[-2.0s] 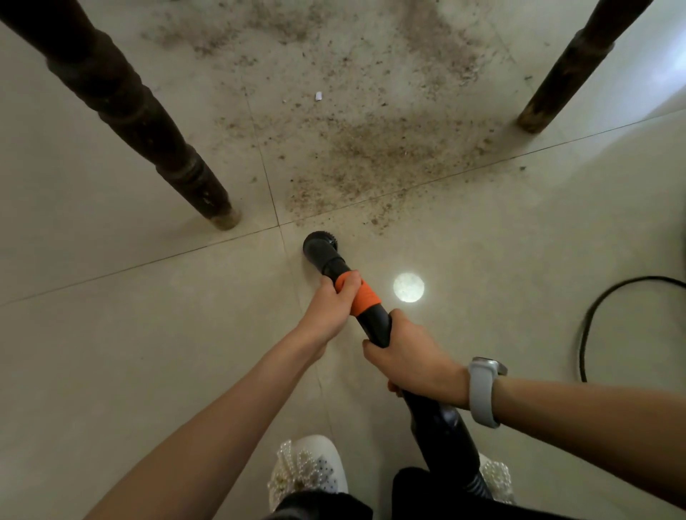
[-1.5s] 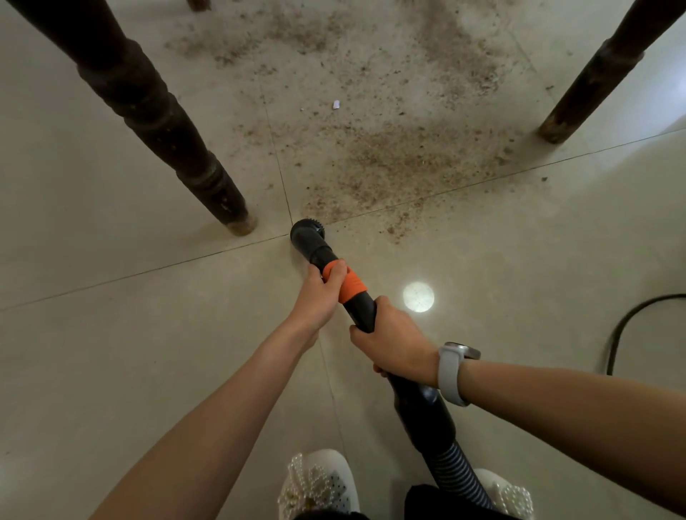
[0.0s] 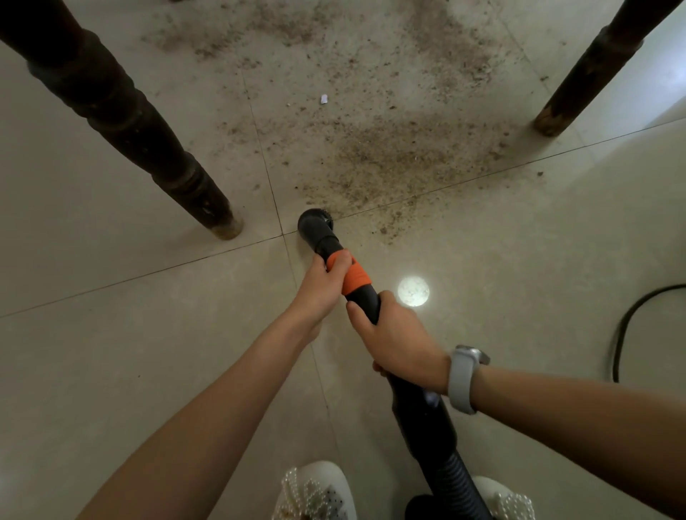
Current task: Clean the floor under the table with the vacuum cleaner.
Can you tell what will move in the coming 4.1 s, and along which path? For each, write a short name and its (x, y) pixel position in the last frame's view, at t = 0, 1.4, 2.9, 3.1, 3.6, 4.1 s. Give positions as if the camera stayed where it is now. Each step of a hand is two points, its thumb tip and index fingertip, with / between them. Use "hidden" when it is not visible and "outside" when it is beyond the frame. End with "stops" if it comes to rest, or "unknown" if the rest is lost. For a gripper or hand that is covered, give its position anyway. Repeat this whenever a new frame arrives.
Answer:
black vacuum hose wand with orange collar and round brush: (360, 294) (497, 317) (560, 274) (606, 269) outside (683, 229)
left hand: (345, 248)/(342, 252) (454, 269)/(450, 281) (542, 231)/(526, 242) (584, 229)/(555, 242) (521, 331)/(497, 285) (462, 327)/(448, 278)
right hand: (346, 302)/(365, 313) (499, 331)/(517, 340) (560, 280)/(570, 296) (609, 274)/(613, 293) outside (659, 227)/(654, 254)

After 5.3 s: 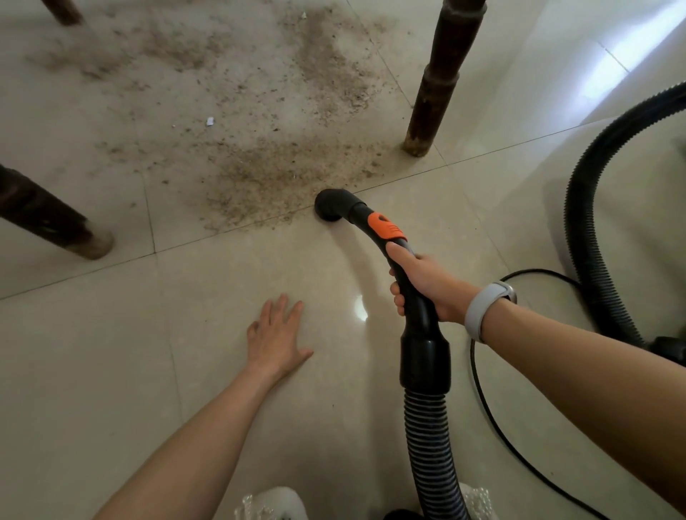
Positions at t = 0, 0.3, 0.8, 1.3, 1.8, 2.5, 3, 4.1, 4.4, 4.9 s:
black vacuum hose wand with orange collar and round brush: (399, 244) (360, 253) (290, 272) (214, 269) (253, 258) (334, 244) (399, 227) (477, 203) (447, 229) (320, 346)
left hand: (312, 344)/(298, 295) (292, 347)/(271, 301) (265, 358)/(236, 314) (248, 361)/(216, 318) (253, 354)/(221, 312) (304, 346)/(284, 293) (316, 346)/(315, 282) (315, 345)/(317, 280) (317, 338)/(315, 282) (226, 358)/(198, 336)
right hand: (381, 250)/(389, 272) (346, 259)/(356, 281) (281, 282)/(293, 295) (204, 281)/(232, 275) (239, 269)/(264, 268) (323, 253)/(342, 259) (385, 233)/(401, 242) (461, 201)/(458, 224) (431, 232)/(440, 251) (307, 363)/(328, 368)

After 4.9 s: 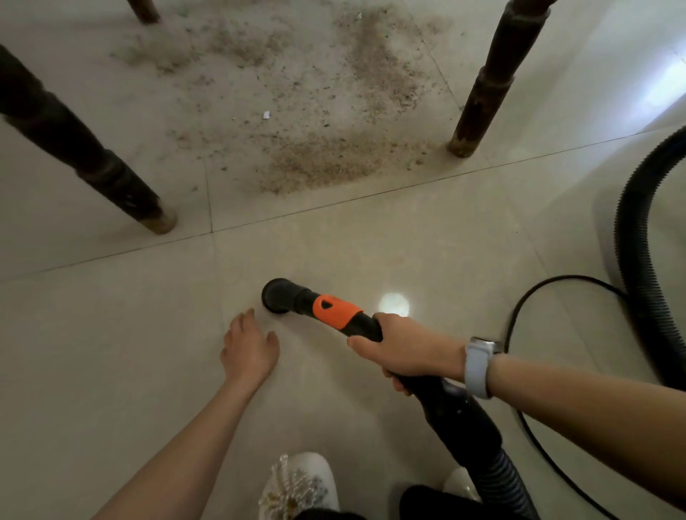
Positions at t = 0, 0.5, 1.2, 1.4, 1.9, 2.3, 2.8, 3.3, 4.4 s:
black vacuum hose wand with orange collar and round brush: (362, 325) (316, 341) (388, 329) (387, 328) (405, 178) (328, 105) (187, 124) (169, 264) (225, 238)
left hand: (271, 331)/(247, 309) (222, 348)/(207, 332) (329, 336)/(329, 308) (333, 331)/(332, 306) (356, 241)/(362, 243) (277, 159)/(286, 180) (168, 165)/(148, 164) (158, 280)/(135, 299) (223, 246)/(204, 267)
right hand: (349, 339)/(368, 346) (307, 356)/(330, 360) (359, 338)/(379, 344) (357, 341)/(374, 339) (381, 176)/(391, 182) (311, 89)/(319, 105) (192, 85)/(193, 103) (170, 231)/(182, 238) (225, 204)/(238, 219)

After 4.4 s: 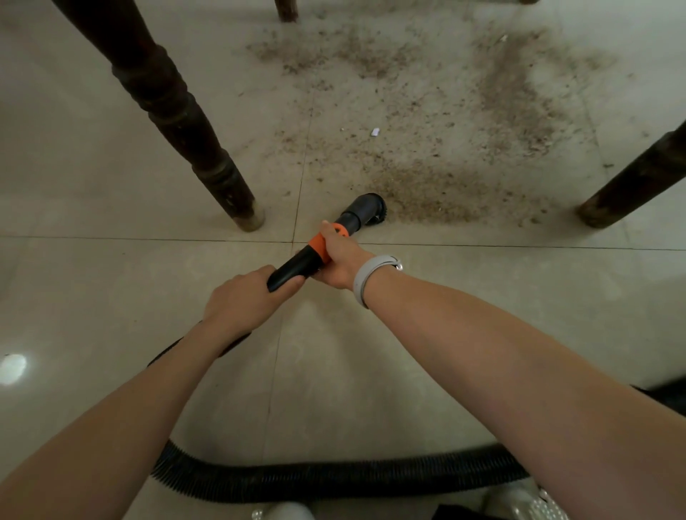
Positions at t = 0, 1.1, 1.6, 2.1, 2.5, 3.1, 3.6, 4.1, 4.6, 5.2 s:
black vacuum hose wand with orange collar and round brush: (305, 261) (361, 253) (368, 255) (392, 252) (407, 250) (425, 258) (462, 254) (500, 238) (503, 250) (580, 268)
left hand: (303, 275)/(278, 288) (358, 267)/(331, 276) (363, 267)/(336, 277) (388, 264)/(361, 270) (403, 262)/(376, 269) (422, 271)/(391, 271) (459, 266)/(427, 267) (496, 250)/(462, 250) (500, 262)/(467, 261) (562, 280)/(531, 265)
right hand: (314, 225)/(322, 240) (372, 222)/(371, 236) (373, 228)/(374, 239) (403, 222)/(396, 237) (418, 220)/(414, 234) (439, 227)/(433, 243) (477, 224)/(467, 240) (513, 208)/(504, 223) (518, 219)/(509, 234) (594, 240)/(583, 254)

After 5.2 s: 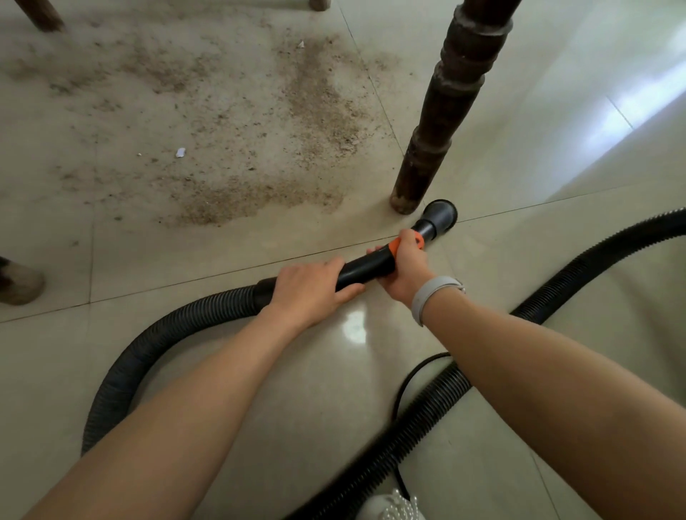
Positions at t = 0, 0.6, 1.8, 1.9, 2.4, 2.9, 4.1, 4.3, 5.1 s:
black vacuum hose wand with orange collar and round brush: (383, 261) (306, 294) (269, 283) (253, 284) (182, 309) (90, 339) (17, 361) (6, 405) (33, 343)
left hand: (364, 279)/(341, 269) (293, 320)/(265, 319) (254, 312)/(231, 321) (239, 317)/(214, 327) (163, 342)/(142, 357) (68, 378)/(52, 398) (10, 401)/outside outside (14, 405)/(2, 428)
right hand: (390, 231)/(389, 245) (310, 261)/(311, 274) (274, 242)/(269, 263) (257, 245)/(253, 267) (185, 267)/(192, 282) (89, 297)/(102, 310) outside/(11, 349) outside/(9, 385) (9, 307)/(25, 336)

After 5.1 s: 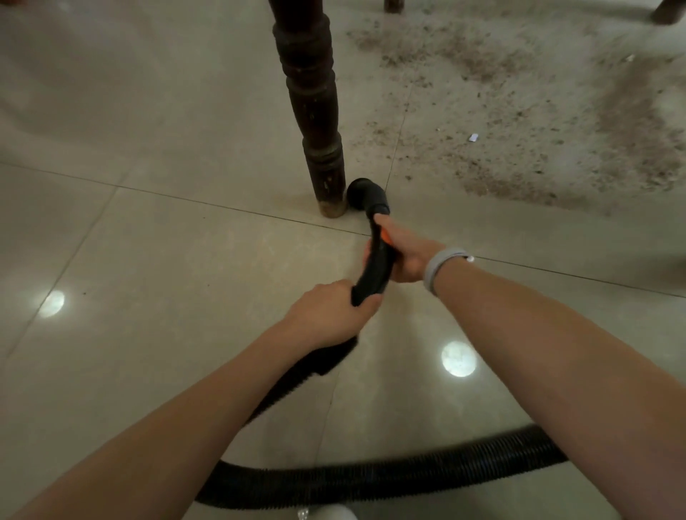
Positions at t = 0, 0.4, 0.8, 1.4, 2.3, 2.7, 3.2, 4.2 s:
black vacuum hose wand with orange collar and round brush: (383, 253) (383, 260) (352, 287) (261, 301) (296, 308) (222, 356) (166, 497) (223, 431)
left hand: (378, 292)/(353, 303) (384, 305)/(357, 316) (347, 324)/(317, 337) (253, 325)/(218, 345) (285, 331)/(256, 339) (242, 353)/(231, 337) (191, 488)/(185, 456) (241, 426)/(225, 393)
right hand: (365, 219)/(363, 244) (367, 226)/(365, 253) (344, 249)/(342, 272) (255, 256)/(261, 279) (308, 264)/(315, 275) (309, 311)/(318, 319) (334, 352)/(330, 324) (326, 330)/(334, 330)

